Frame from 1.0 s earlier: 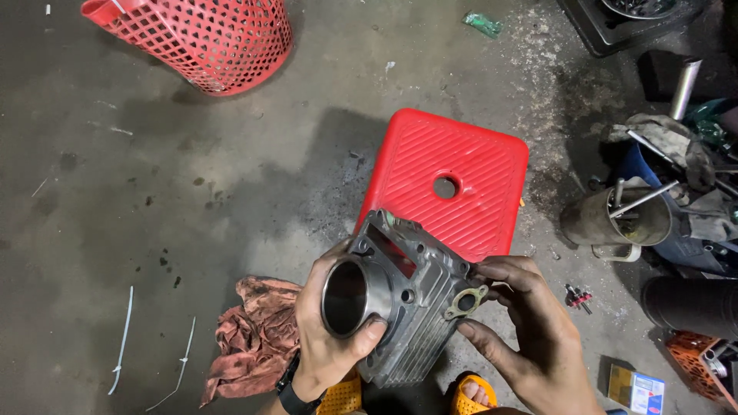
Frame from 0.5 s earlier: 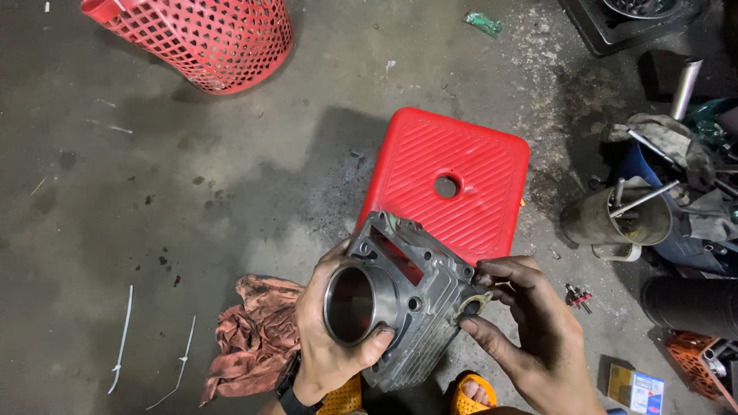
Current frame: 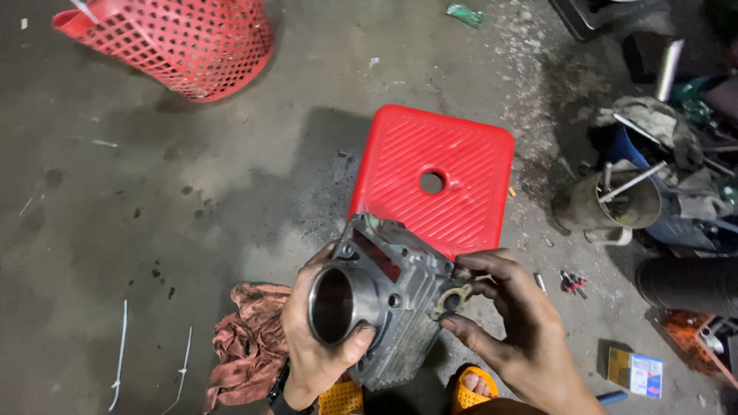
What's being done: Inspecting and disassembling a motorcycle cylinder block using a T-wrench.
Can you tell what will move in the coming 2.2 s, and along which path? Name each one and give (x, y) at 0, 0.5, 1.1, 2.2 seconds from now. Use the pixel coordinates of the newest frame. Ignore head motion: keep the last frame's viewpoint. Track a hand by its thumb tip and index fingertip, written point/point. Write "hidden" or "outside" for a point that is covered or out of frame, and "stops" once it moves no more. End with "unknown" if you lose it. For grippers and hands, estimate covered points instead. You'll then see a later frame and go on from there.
grey finned motorcycle cylinder block: (386, 302) (401, 291) (386, 244) (386, 243)
left hand: (370, 329)/(339, 262) (394, 317)/(356, 257) (325, 221)/(367, 216) (329, 219)/(381, 215)
right hand: (449, 329)/(466, 264) (466, 315)/(473, 261) (541, 241)/(547, 229) (439, 250)/(443, 219)

